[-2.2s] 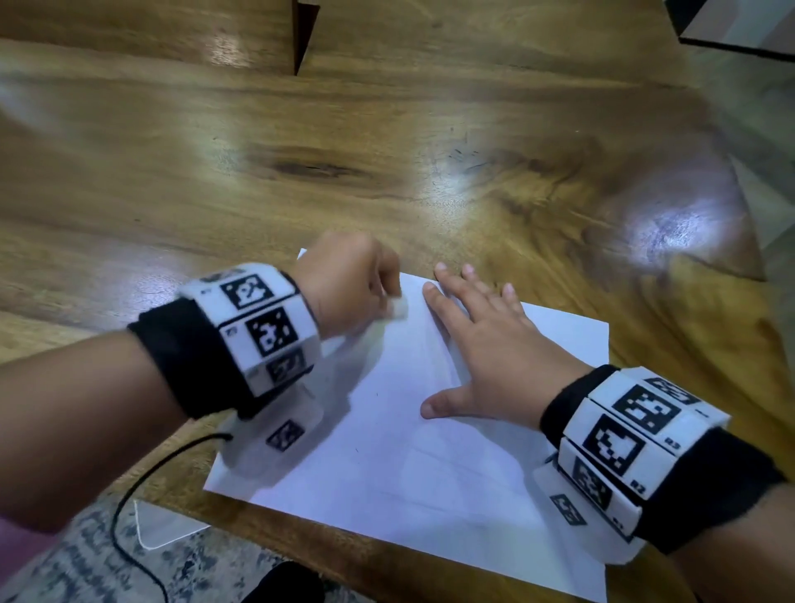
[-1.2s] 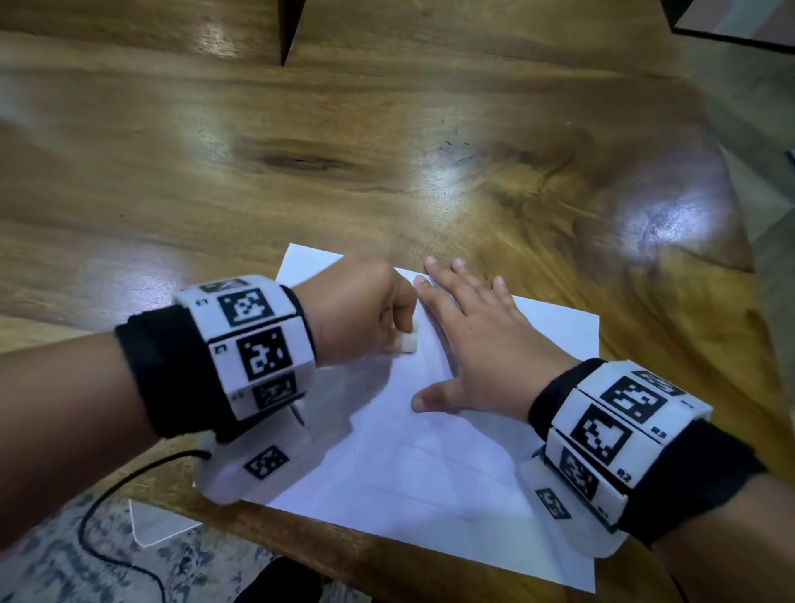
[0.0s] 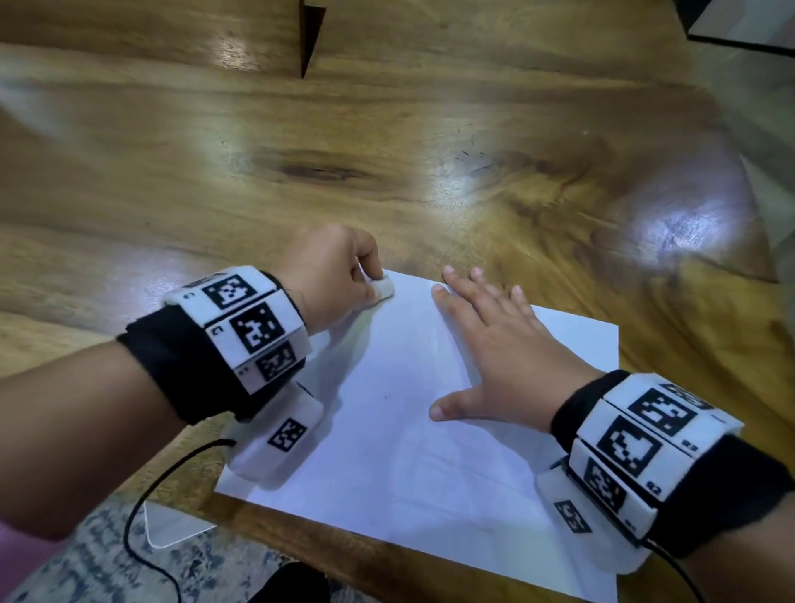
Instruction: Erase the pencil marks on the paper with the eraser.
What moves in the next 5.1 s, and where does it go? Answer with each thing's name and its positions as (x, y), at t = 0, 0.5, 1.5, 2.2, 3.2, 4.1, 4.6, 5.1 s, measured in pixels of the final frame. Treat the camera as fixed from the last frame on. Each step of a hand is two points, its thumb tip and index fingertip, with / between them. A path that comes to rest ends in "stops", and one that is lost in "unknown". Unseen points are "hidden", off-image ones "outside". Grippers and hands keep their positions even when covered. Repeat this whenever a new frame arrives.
small white eraser: (381, 290) (398, 333) (382, 397) (403, 375) (405, 341) (403, 317) (426, 297) (436, 332)
left hand: (385, 288)/(380, 282) (402, 331)/(395, 328) (399, 389)/(394, 379) (424, 368)/(400, 367) (412, 344)/(407, 335) (391, 299)/(404, 303) (434, 294)/(429, 285) (444, 331)/(436, 326)

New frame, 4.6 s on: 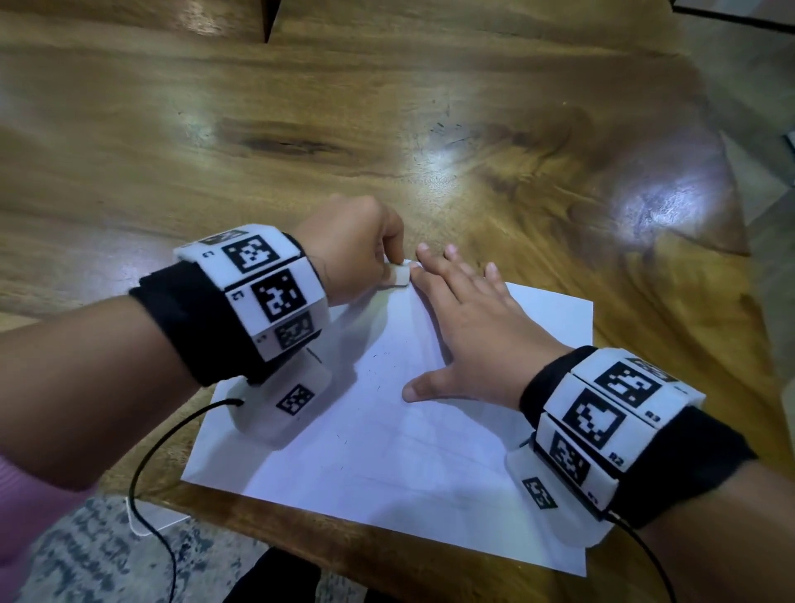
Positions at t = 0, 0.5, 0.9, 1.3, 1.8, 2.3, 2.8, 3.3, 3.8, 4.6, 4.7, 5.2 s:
small white eraser: (399, 276) (408, 311) (396, 364) (417, 277) (418, 314) (428, 346) (417, 272) (402, 354) (371, 459) (366, 439) (367, 435) (390, 331)
left hand: (406, 272)/(402, 263) (417, 310)/(408, 305) (410, 359)/(391, 361) (425, 275)/(419, 270) (422, 308)/(418, 304) (438, 338)/(430, 337) (421, 258)/(419, 256) (425, 344)/(401, 350) (373, 447)/(369, 462) (371, 436)/(358, 439) (364, 421)/(364, 419) (399, 319)/(392, 319)
right hand: (393, 395)/(405, 255) (393, 399)/(404, 256) (429, 404)/(416, 259) stops

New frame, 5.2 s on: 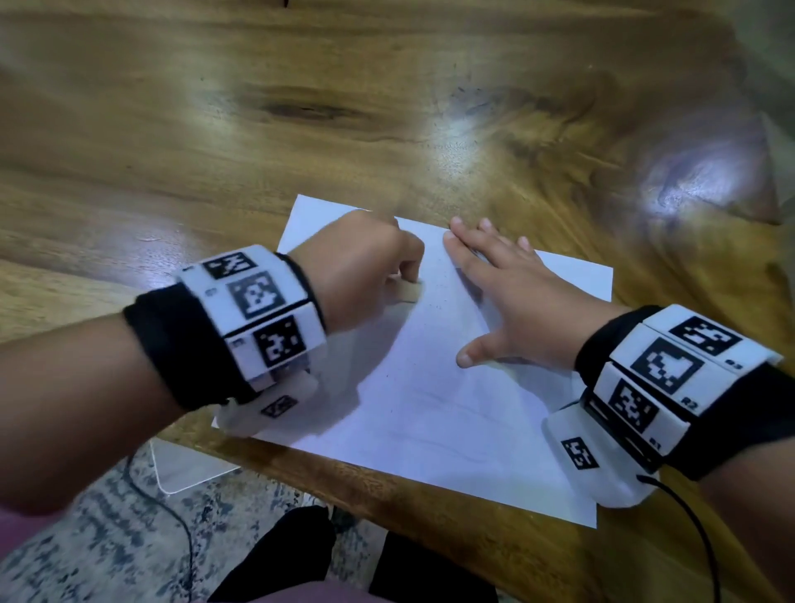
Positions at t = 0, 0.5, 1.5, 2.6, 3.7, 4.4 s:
small white eraser: (409, 292) (427, 319) (416, 352) (372, 454) (435, 371) (441, 376)
left hand: (418, 280)/(411, 281) (437, 306)/(426, 306) (431, 353)/(411, 354) (360, 450)/(361, 457) (445, 371)/(422, 377) (445, 382)/(437, 388)

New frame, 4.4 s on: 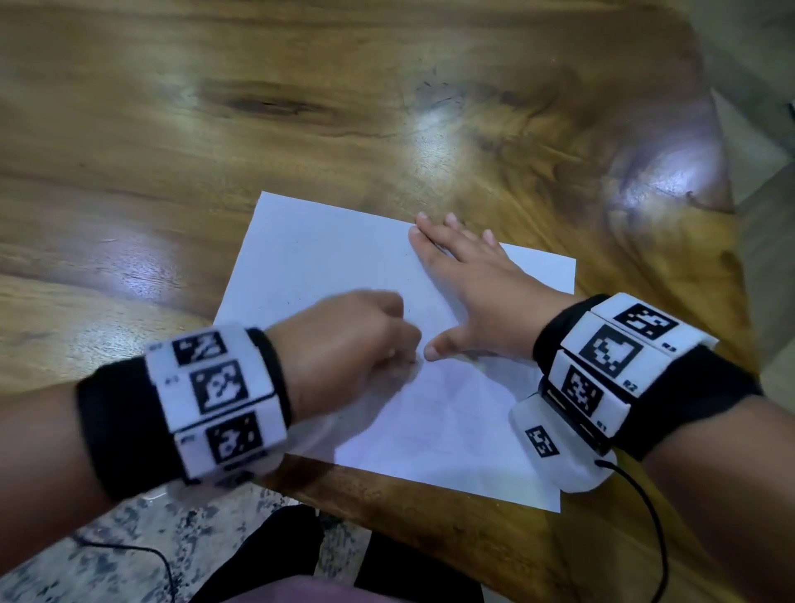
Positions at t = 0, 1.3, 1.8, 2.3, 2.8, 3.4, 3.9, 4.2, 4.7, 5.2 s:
small white eraser: (406, 370) (388, 396) (377, 454) (413, 236) (435, 278) (438, 251) (452, 274) (455, 298) (403, 236) (438, 245)
left hand: (410, 375)/(402, 382) (393, 398)/(384, 405) (360, 474)/(366, 453) (422, 230)/(412, 221) (445, 274)/(434, 275) (451, 247)/(440, 244) (458, 264)/(455, 260) (466, 295)/(454, 293) (410, 227)/(404, 223) (445, 233)/(438, 231)
right hand: (416, 356)/(406, 222) (416, 355)/(406, 221) (458, 348)/(466, 219) (443, 350)/(461, 233) (445, 348)/(466, 233) (446, 348)/(466, 232) (445, 348)/(466, 230) (445, 348)/(466, 230) (453, 349)/(469, 226) (453, 350)/(469, 226)

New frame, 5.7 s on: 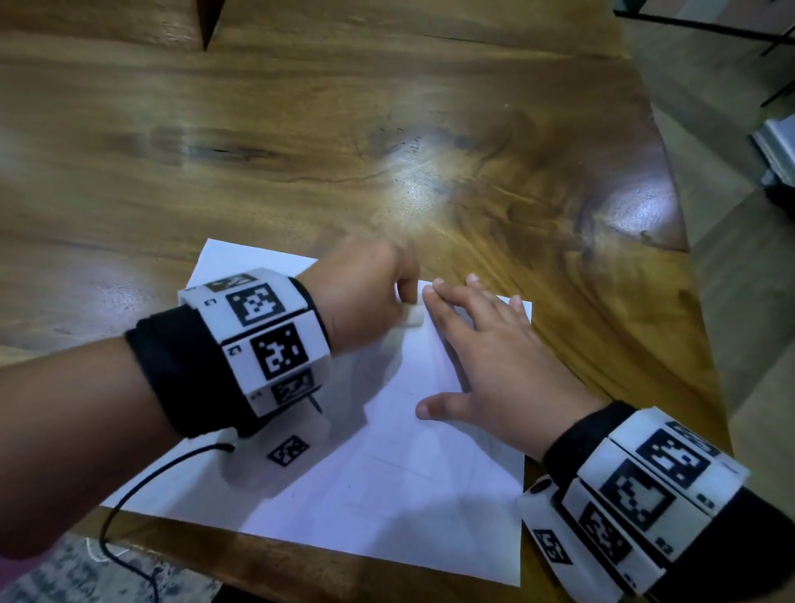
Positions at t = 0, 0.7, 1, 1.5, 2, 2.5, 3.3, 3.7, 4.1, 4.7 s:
small white eraser: (412, 316) (410, 336) (410, 290) (441, 339) (431, 291) (423, 370) (405, 387) (385, 393) (373, 408) (379, 436)
left hand: (412, 301)/(417, 299) (407, 320)/(409, 322) (416, 288)/(414, 283) (447, 325)/(443, 324) (440, 278)/(438, 272) (436, 357)/(425, 355) (429, 372)/(402, 375) (397, 391)/(373, 386) (386, 404)/(364, 402) (382, 421)/(371, 431)
right hand: (404, 403)/(418, 273) (419, 406)/(427, 272) (436, 405)/(442, 275) stops

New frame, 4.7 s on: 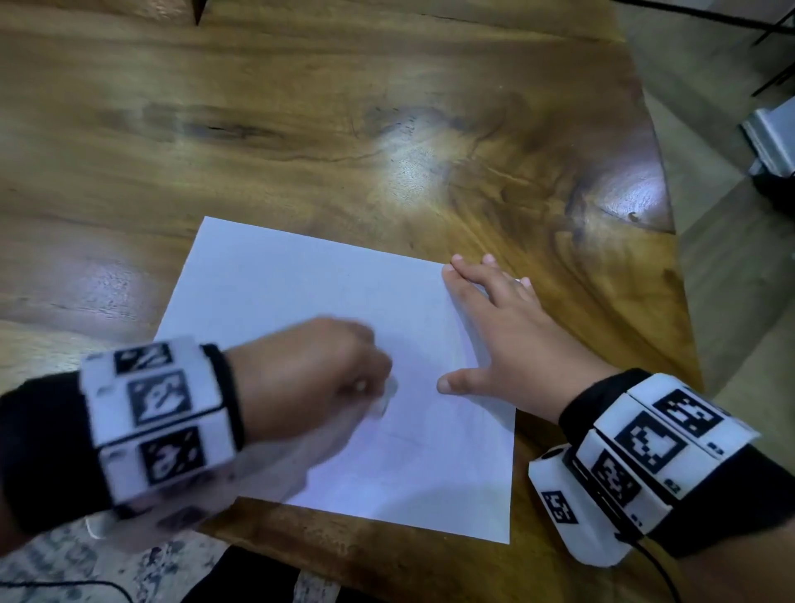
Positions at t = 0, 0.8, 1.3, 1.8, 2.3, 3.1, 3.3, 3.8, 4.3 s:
small white eraser: (376, 405) (381, 432) (389, 431) (402, 400) (401, 394) (398, 433) (388, 473) (367, 509) (350, 464)
left hand: (380, 391)/(368, 401) (378, 416)/(377, 421) (386, 415)/(396, 418) (405, 378)/(404, 388) (412, 378)/(390, 388) (394, 441)/(390, 442) (400, 483)/(371, 478) (367, 513)/(361, 516) (353, 451)/(356, 466)

